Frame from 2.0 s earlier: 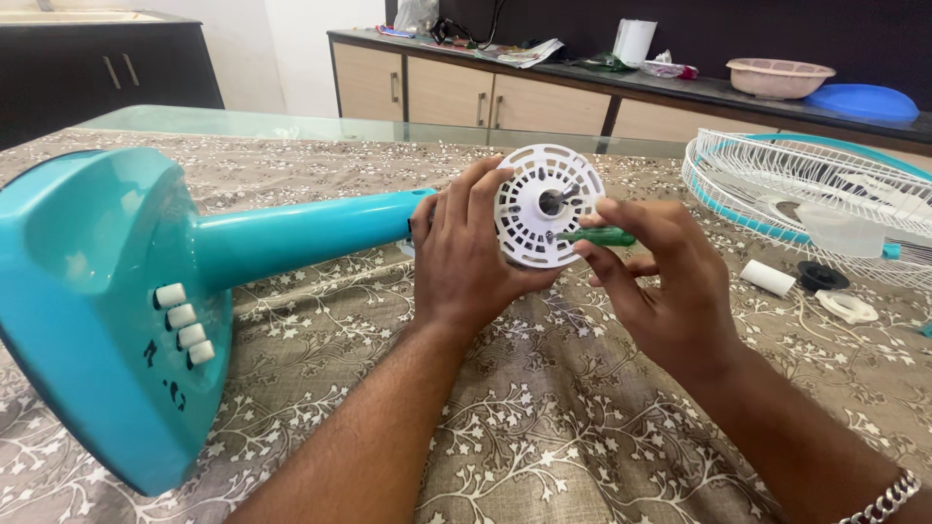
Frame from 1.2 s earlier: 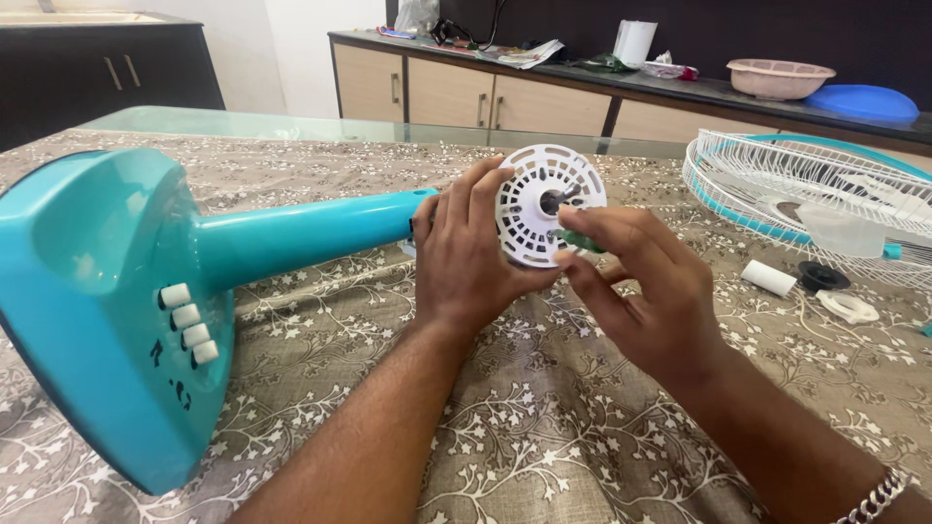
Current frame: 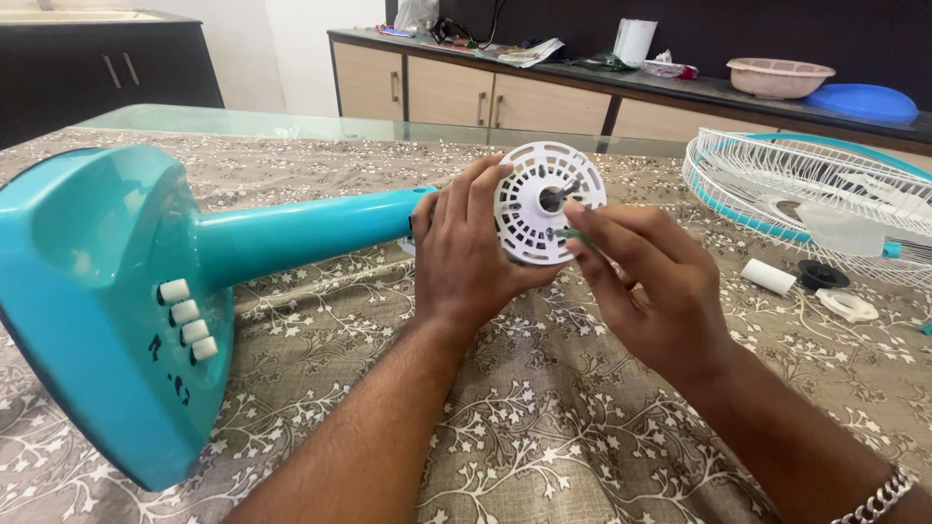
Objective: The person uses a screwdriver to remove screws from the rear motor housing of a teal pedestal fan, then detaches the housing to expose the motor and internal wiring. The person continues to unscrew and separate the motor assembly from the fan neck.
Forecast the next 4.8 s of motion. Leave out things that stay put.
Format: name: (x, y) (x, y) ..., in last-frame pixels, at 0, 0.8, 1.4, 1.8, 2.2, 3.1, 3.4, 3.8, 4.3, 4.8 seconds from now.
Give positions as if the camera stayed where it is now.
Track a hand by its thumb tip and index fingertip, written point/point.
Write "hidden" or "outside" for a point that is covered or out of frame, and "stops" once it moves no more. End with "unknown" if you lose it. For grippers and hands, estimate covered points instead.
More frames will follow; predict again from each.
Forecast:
green screwdriver: (572, 234) (583, 221) (581, 225) (583, 223) (585, 221) (586, 228) (574, 226) (583, 228) stops
right hand: (572, 251)/(565, 216) (575, 240)/(577, 199) (556, 247)/(562, 202) (584, 238)/(578, 202) (590, 234)/(587, 190) (580, 242)/(585, 195) (588, 235)/(585, 206) (580, 238)/(581, 199) (582, 232)/(583, 182) (578, 241)/(577, 192)

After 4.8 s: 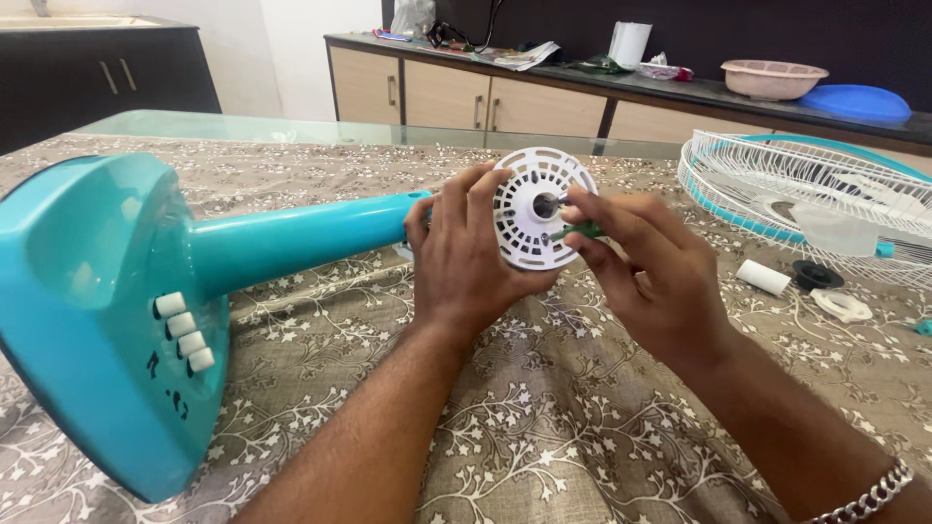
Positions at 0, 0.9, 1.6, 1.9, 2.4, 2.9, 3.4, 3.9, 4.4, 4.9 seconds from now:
teal fan body with motor: (216, 266) (213, 266) (213, 264) (214, 264) (216, 266) (215, 268) (216, 269) (217, 268) (215, 266) (233, 245)
green screwdriver: (580, 230) (587, 232) (590, 214) (576, 234) (581, 229) (586, 225) (585, 223) (588, 226) (663, 216) (610, 242)
small metal screw: (545, 237) (541, 236) (543, 236) (541, 234) (542, 236) (543, 238) (543, 241) (544, 238) (543, 244) (532, 254)
left hand: (553, 279)/(499, 168) (549, 278)/(494, 167) (551, 278)/(496, 168) (549, 277)/(494, 165) (549, 281)/(497, 168) (550, 281)/(499, 169) (550, 279)/(501, 170) (550, 281)/(499, 169) (555, 283)/(507, 168) (537, 294)/(497, 167)
right hand: (574, 246)/(572, 197) (577, 251)/(573, 207) (578, 229)/(577, 188) (582, 253)/(565, 220) (561, 256)/(541, 229) (572, 237)/(567, 199) (556, 240)/(563, 191) (591, 237)/(585, 186) (665, 166)/(649, 165) (569, 225)/(571, 241)

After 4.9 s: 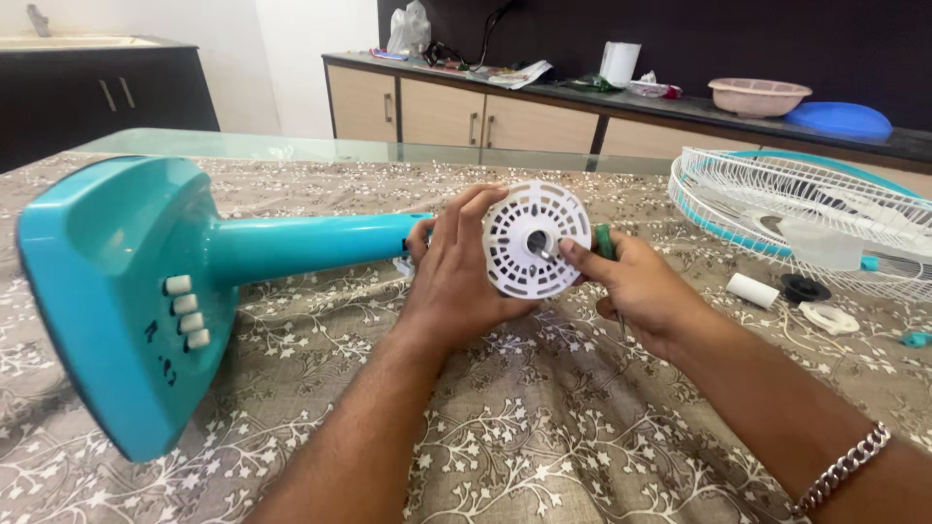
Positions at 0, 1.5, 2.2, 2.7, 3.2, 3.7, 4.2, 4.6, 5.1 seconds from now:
green screwdriver: (607, 259) (581, 207) (597, 204) (642, 223) (605, 302) (593, 300) (584, 295) (594, 295) (628, 277)
white perforated round motor cover: (536, 240) (542, 283) (546, 291) (545, 289) (541, 284) (530, 240) (535, 241) (538, 273) (570, 259)
white cylindrical motor housing: hidden (516, 217) (518, 221) (529, 221) (525, 218) (519, 211) (511, 204) (506, 199) (504, 202)
small metal screw: (532, 271) hidden hidden hidden hidden (526, 268) (534, 271) (534, 300) hidden
left hand: (536, 310)/(497, 187) (550, 262)/(539, 232) (565, 287)/(538, 237) (557, 277)/(536, 265) (546, 246)/(524, 270) (516, 182)/(511, 220) (520, 183)/(506, 209) (537, 218)/(512, 231) (535, 224)/(531, 244)
right hand: (567, 243)/(569, 258) (587, 163)/(575, 169) (601, 155)/(592, 156) (674, 173)/(660, 183) (593, 236)/(570, 268) (572, 249)/(563, 267) (574, 235)/(554, 260) (571, 241)/(559, 259) (606, 220)/(583, 246)

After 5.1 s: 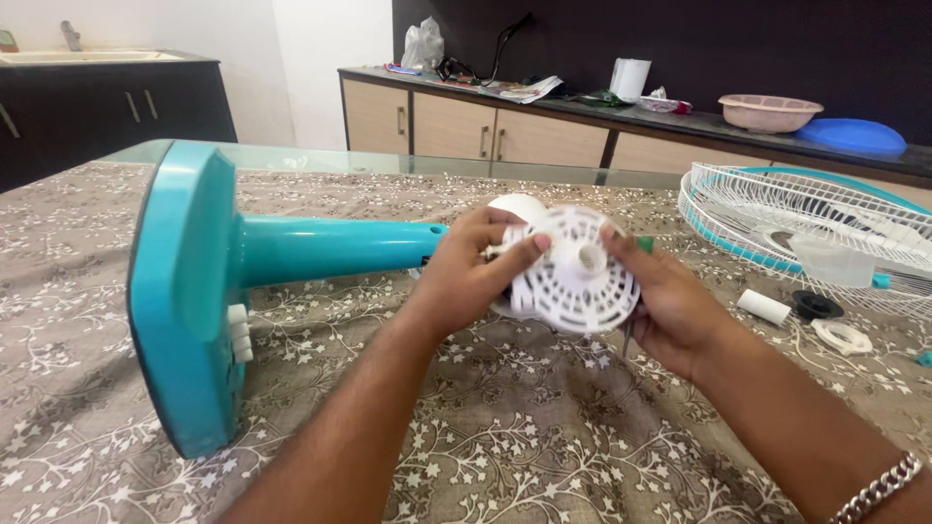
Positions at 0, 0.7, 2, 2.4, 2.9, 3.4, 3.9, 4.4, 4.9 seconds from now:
green screwdriver: (636, 288) (630, 268) (597, 276) (656, 252) (744, 280) (758, 263) (745, 274) (790, 273) (761, 242)
white perforated round motor cover: (580, 269) (539, 213) (543, 238) (543, 232) (543, 229) (560, 218) (643, 241) (700, 245) (694, 263)
white cylindrical motor housing: (515, 213) (494, 219) (494, 219) (494, 219) (494, 219) (494, 219) (494, 219) (531, 229) (522, 239)
left hand: (546, 234)/(541, 254) (531, 242)/(524, 231) (544, 266)/(526, 249) (538, 263)/(523, 243) (533, 261)/(522, 242) (541, 253)/(533, 245) (583, 257)/(606, 230) (512, 265)/(515, 243) (458, 252)/(443, 231)
right hand: (615, 232)/(592, 257) (583, 245)/(587, 250) (571, 264)/(582, 265) (617, 262)/(623, 264) (697, 301)/(711, 309) (696, 266)/(701, 296) (692, 237)/(672, 229) (741, 243)/(746, 240) (703, 248)/(709, 256)

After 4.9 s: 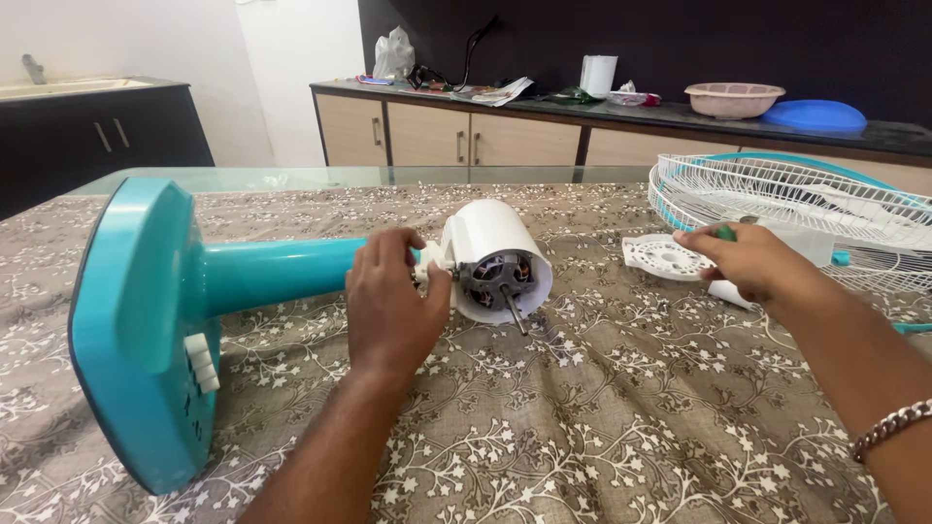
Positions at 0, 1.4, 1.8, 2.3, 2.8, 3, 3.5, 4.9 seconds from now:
teal fan body with motor: (236, 284) (235, 276) (245, 258) (220, 244) (234, 234) (238, 231) (228, 232) (264, 245)
green screwdriver: (725, 236) (622, 360) stops
white cylindrical motor housing: (494, 243) (494, 243) (521, 267) (519, 272) (513, 285) (514, 284) (504, 292) (772, 106)
left hand: (434, 264)/(418, 243) (391, 229)/(398, 250) (396, 220)/(422, 236) (366, 206)/(395, 219) (368, 206)/(397, 223) (370, 205)/(399, 223) (358, 205)/(387, 220) (404, 218)/(413, 240)
right hand: (679, 241)/(687, 249) (570, 272)/(587, 272) (575, 210)/(529, 264) (565, 220)/(510, 237) (549, 247)/(539, 215) (549, 253)/(534, 219) (540, 351)/(536, 241) (769, 151)/(840, 70)

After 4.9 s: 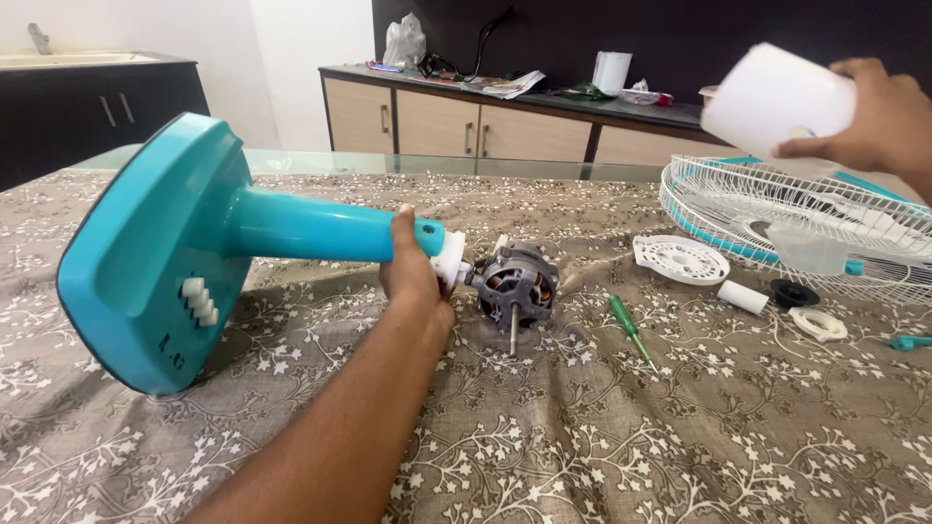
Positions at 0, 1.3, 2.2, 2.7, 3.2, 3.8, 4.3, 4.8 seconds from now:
teal fan body with motor: (262, 231) (275, 230) (274, 232) (280, 232) (280, 235) (271, 224) (292, 174) (362, 56)
green screwdriver: (629, 327) (629, 327) (629, 327) (629, 327) (655, 320) (625, 263) (558, 231) (574, 222)
white cylindrical motor housing: (779, 108) (781, 177) (794, 179) stops
left hand: (406, 208)/(414, 232) (423, 226)/(425, 234) (424, 235)/(420, 253) (411, 232)/(408, 244) (399, 227)/(406, 239) (405, 224)/(402, 228) (437, 199)/(412, 194) (489, 166)/(441, 117)
right hand: (774, 153)/(849, 74) (794, 136)/(854, 126) (564, 286)/(556, 262) (581, 287)/(603, 277) (604, 308)/(628, 291) (604, 232)/(590, 250) (542, 245)/(540, 228) (536, 302)/(534, 234)

